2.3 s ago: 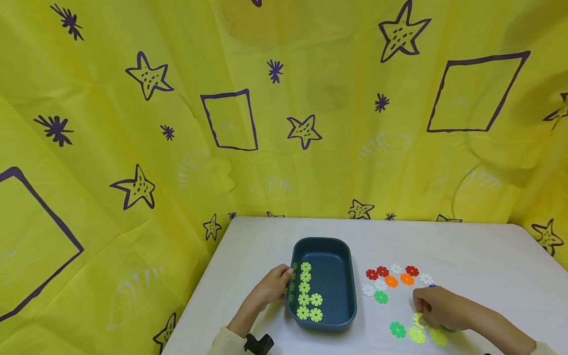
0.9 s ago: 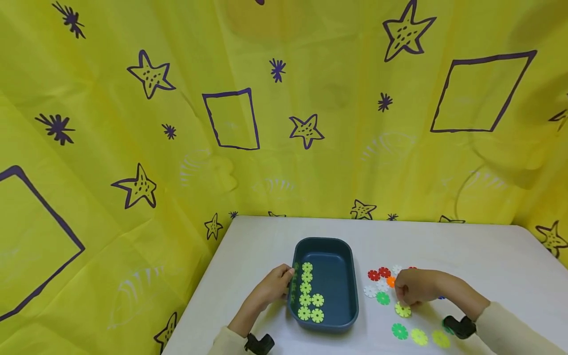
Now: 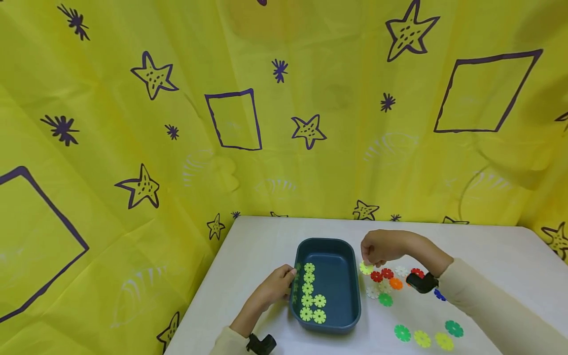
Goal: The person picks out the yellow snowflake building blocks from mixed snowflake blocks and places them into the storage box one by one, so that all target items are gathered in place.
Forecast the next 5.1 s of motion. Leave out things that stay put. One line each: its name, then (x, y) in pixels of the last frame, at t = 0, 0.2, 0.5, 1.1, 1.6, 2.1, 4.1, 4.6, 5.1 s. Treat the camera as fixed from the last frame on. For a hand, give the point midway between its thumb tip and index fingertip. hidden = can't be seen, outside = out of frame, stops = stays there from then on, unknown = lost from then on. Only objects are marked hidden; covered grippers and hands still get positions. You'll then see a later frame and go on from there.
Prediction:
yellow snowflake block: (367, 267) (358, 266) (343, 268) (327, 280) (320, 285) (319, 287) stops
right hand: (374, 266) (365, 266) (349, 268) (332, 279) (325, 281) (326, 283) (420, 296) (427, 318) unknown

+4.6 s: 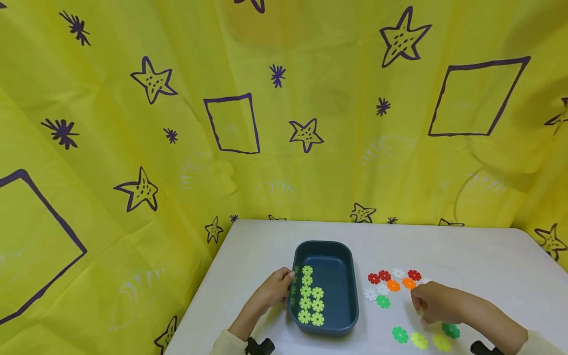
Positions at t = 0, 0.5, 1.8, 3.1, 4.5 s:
yellow snowflake block: (420, 340) (420, 340) (417, 321) (365, 270) hidden

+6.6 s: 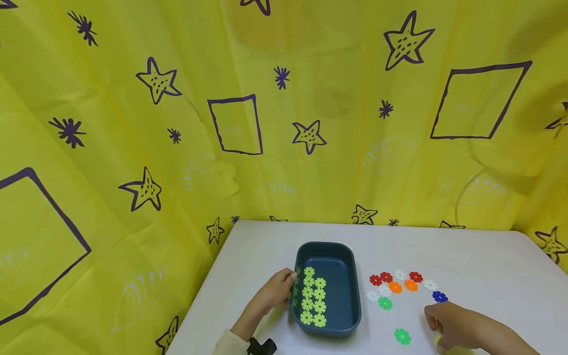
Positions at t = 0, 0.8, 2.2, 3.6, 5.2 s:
yellow snowflake block: (441, 344) (440, 339) (422, 318) (326, 267) hidden
right hand: (438, 341) (440, 337) (428, 312) (333, 266) unknown

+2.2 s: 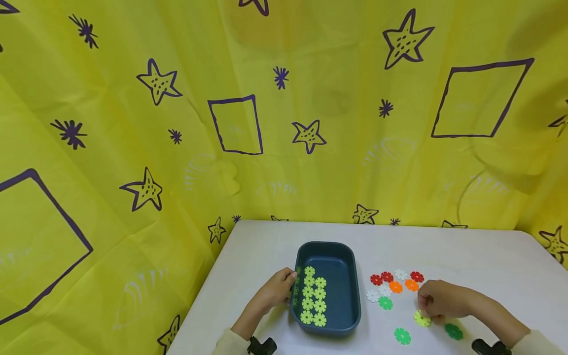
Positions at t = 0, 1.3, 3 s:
yellow snowflake block: (422, 319) (326, 267) hidden
right hand: (429, 313) (333, 266) unknown

